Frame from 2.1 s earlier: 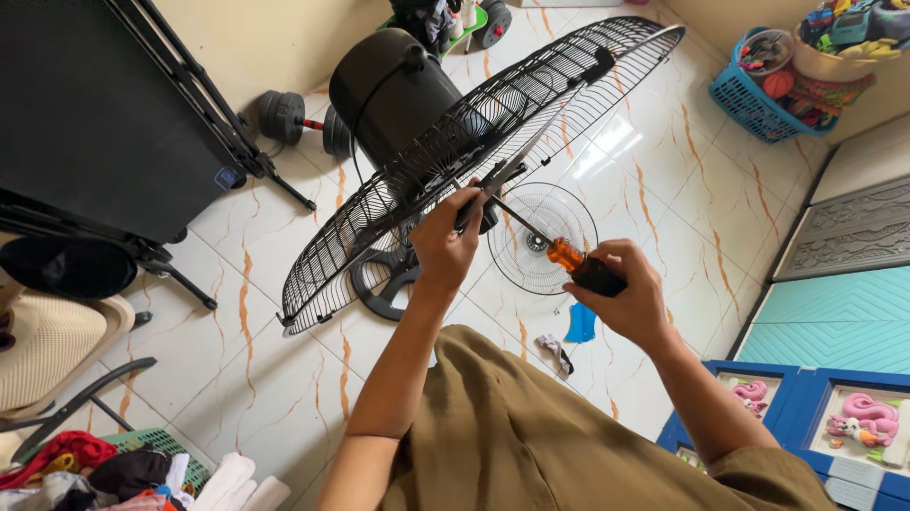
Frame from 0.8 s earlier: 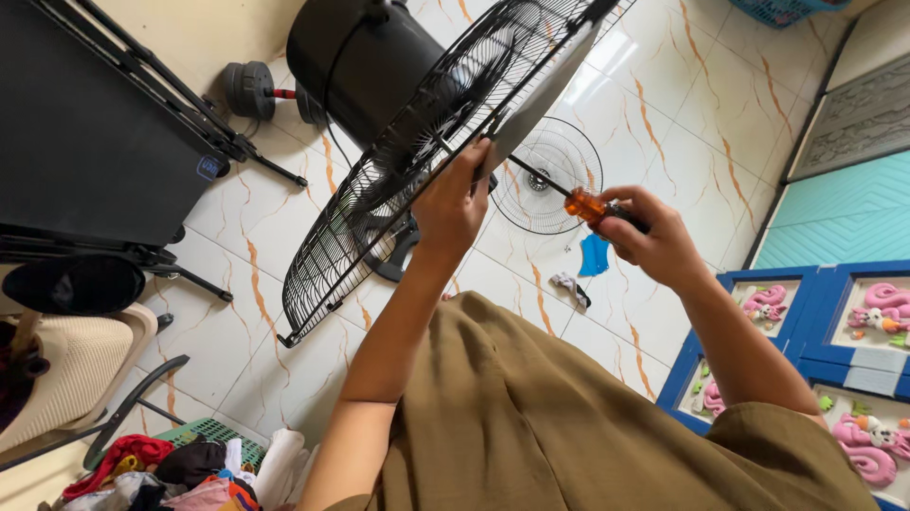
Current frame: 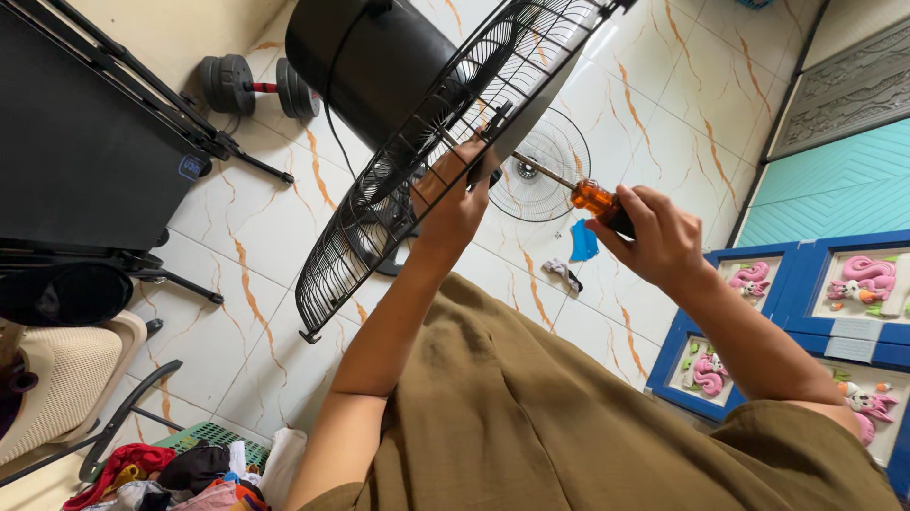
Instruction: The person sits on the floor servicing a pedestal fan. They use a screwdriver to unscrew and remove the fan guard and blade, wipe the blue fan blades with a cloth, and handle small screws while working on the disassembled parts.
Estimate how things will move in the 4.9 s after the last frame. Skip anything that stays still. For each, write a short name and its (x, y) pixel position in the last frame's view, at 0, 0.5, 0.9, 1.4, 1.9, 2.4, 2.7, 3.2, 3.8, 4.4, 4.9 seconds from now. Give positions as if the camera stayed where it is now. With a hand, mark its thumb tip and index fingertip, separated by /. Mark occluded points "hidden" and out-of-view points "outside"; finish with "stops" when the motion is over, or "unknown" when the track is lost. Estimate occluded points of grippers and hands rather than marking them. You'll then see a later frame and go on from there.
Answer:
screwdriver with orange and black handle: (586, 194) (581, 211) (582, 214) (580, 215) (578, 216) (575, 213) (576, 216) (558, 237) (569, 274) (596, 289) (577, 275)
blue fan blade: (529, 114) (531, 111) (534, 119) (536, 108) (535, 106) (517, 120) (516, 120) (493, 140) (405, 171) stops
left hand: (492, 155)/(482, 150) (489, 156)/(474, 152) (484, 162)/(477, 151) (491, 157)/(477, 150) (491, 159)/(475, 147) (490, 167)/(466, 151) (488, 168)/(467, 159) (478, 173)/(453, 154) (446, 278)/(428, 262) (559, 245)/(561, 226) (543, 259)/(545, 251)
right hand: (589, 232)/(614, 191) (589, 243)/(617, 204) (596, 249)/(604, 212) (597, 238)/(604, 213) (590, 239)/(598, 215) (579, 237)/(596, 202) (589, 241)/(592, 213) (569, 260)/(563, 240) (557, 285)/(556, 279) (582, 282)/(582, 292) (564, 264)/(564, 264)

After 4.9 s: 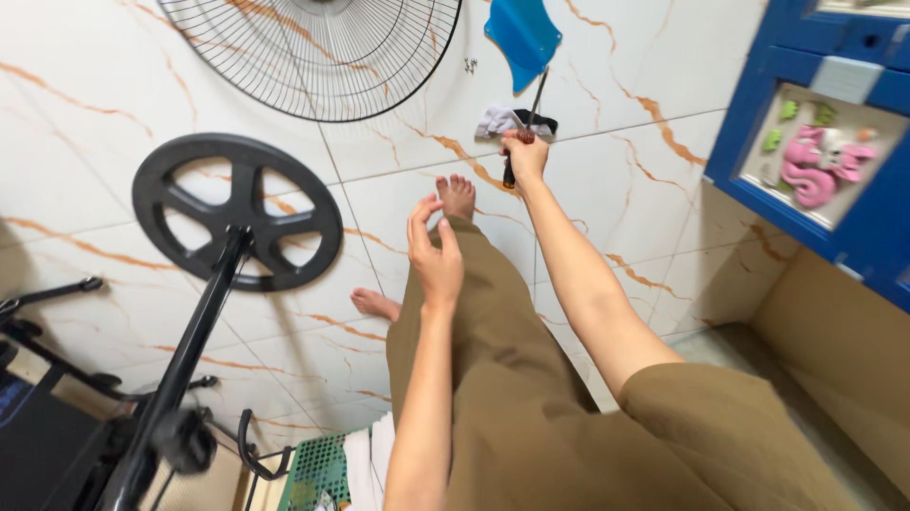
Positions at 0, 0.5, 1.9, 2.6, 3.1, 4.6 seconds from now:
screwdriver with orange and black handle: (528, 131) (494, 78) (378, 362) outside outside outside
small metal screw: hidden (474, 75) (328, 383) outside hidden hidden
left hand: (442, 223)/(438, 206) (431, 207)/(427, 192) (274, 456)/(258, 449) outside outside outside
right hand: (498, 124)/(498, 121) (472, 66)/(481, 64) (337, 386)/(332, 367) outside outside outside

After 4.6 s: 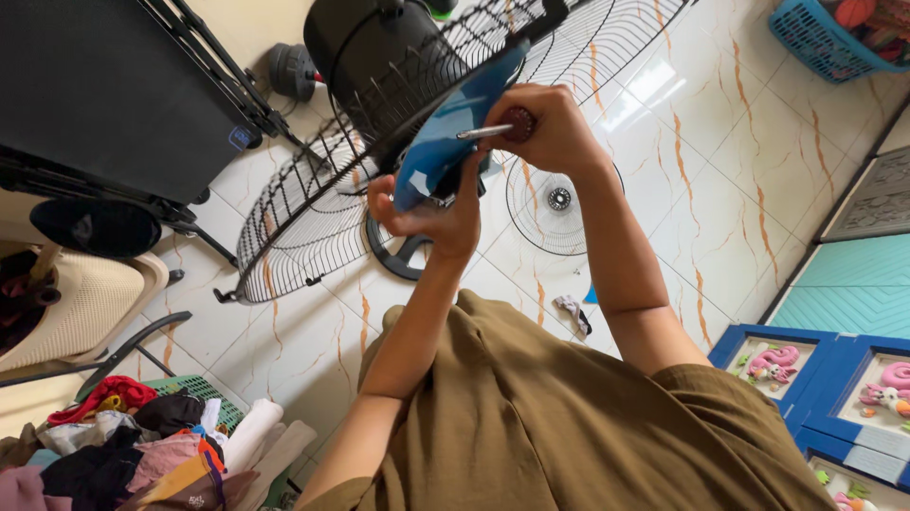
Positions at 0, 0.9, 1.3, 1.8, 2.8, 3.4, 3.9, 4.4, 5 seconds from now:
screwdriver with orange and black handle: (506, 128) (572, 213) (569, 217) (575, 217) (597, 204) (591, 202) stops
blue fan blade: (452, 125) (471, 139) (473, 141) (477, 148) (497, 156) (492, 147) (490, 145) (492, 139) (483, 141)
small metal screw: hidden (492, 151) (491, 155) (494, 153) (516, 141) (513, 137) (509, 138) (509, 137) (501, 138)
left hand: (477, 157)/(382, 198) (481, 160)/(399, 202) (483, 158)/(405, 202) (488, 161)/(403, 203) (493, 164)/(486, 150) (490, 157)/(484, 142) (491, 158)/(482, 146) (488, 156)/(479, 147) (482, 158)/(471, 148)
right hand: (484, 145)/(491, 127) (572, 236)/(585, 192) (570, 238)/(581, 197) (575, 238)/(586, 199) (603, 239)/(626, 198) (601, 235)/(636, 209) (595, 238)/(635, 208) stops

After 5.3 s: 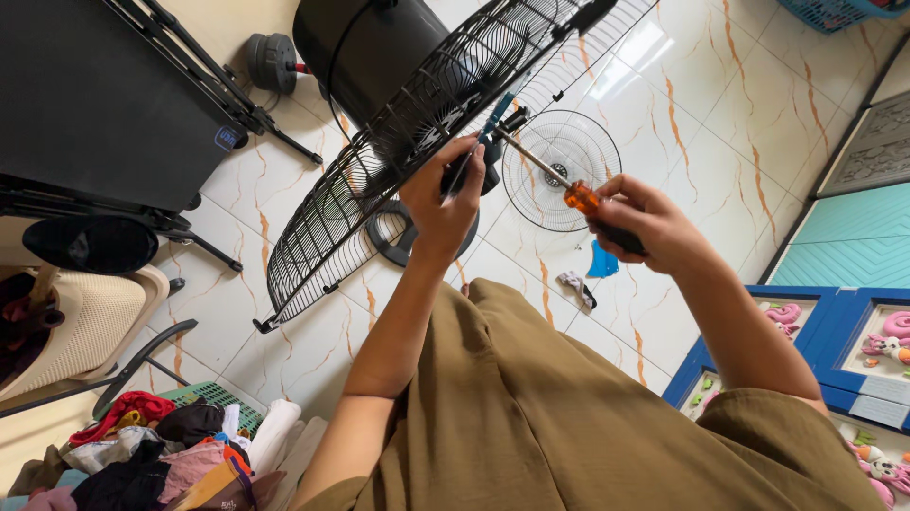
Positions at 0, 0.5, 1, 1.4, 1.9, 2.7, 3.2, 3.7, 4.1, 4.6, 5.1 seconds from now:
screwdriver with orange and black handle: (576, 193) (572, 196) (572, 198) (575, 195) (575, 196) (576, 198) (579, 205) (577, 227) (589, 247) (659, 276) (699, 341)
blue fan blade: (479, 139) (476, 139) (474, 141) (472, 138) (476, 139) (470, 140) (479, 155) (496, 155) (483, 166) stops
left hand: (479, 149)/(471, 140) (475, 151)/(464, 146) (474, 153)/(461, 150) (474, 153)/(463, 152) (478, 152)/(469, 147) (479, 151)/(469, 155) (484, 156)/(472, 150) (496, 176)/(480, 153) (477, 233)/(420, 205) unknown
right hand: (599, 216)/(596, 195) (589, 227)/(606, 195) (600, 219)/(607, 203) (590, 231)/(621, 201) (580, 226)/(604, 200) (597, 231)/(606, 202) (613, 205)/(593, 216) (612, 228)/(586, 239) (617, 258)/(590, 263) (688, 294)/(657, 291) (711, 349)/(689, 345)

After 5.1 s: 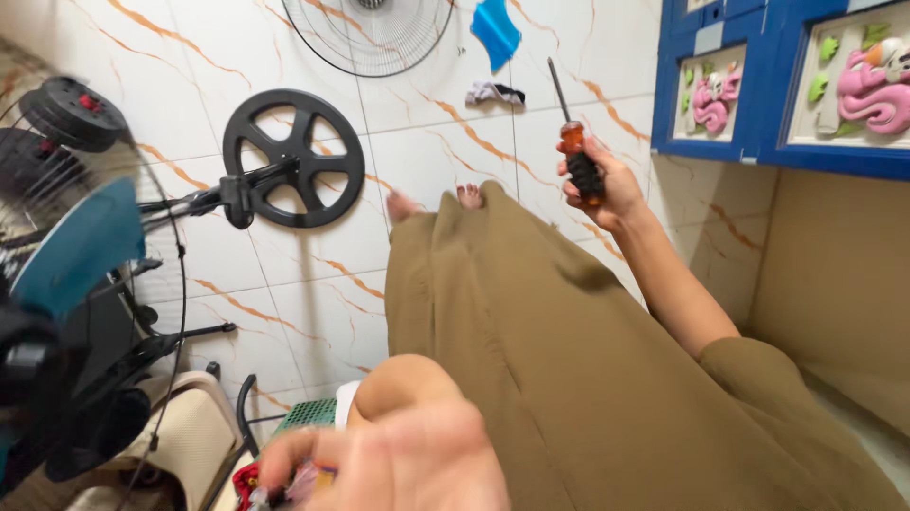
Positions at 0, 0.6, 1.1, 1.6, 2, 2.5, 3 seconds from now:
screwdriver with orange and black handle: (572, 135) (532, 99) (523, 80) (518, 76) (514, 64) stops
blue fan blade: (495, 31) (495, 31) (495, 31) (488, 38) (479, 43) (434, 79) (446, 26)
white and black cloth: (495, 95) (495, 95) (495, 95) (495, 95) (495, 95) (478, 103) (516, 75)
left hand: (479, 491)/outside (451, 117)/(441, 104) (472, 110)/(465, 107) (481, 109)/(477, 109) (472, 97)/(453, 94) (433, 105)/(428, 104) (437, 66)/(418, 58)
right hand: (586, 138)/(562, 148) (509, 95)/(517, 99) (504, 81)/(519, 82) (508, 56)/(518, 42) (494, 68)/(494, 71) (481, 95)/(478, 89) (512, 63)/(515, 53)

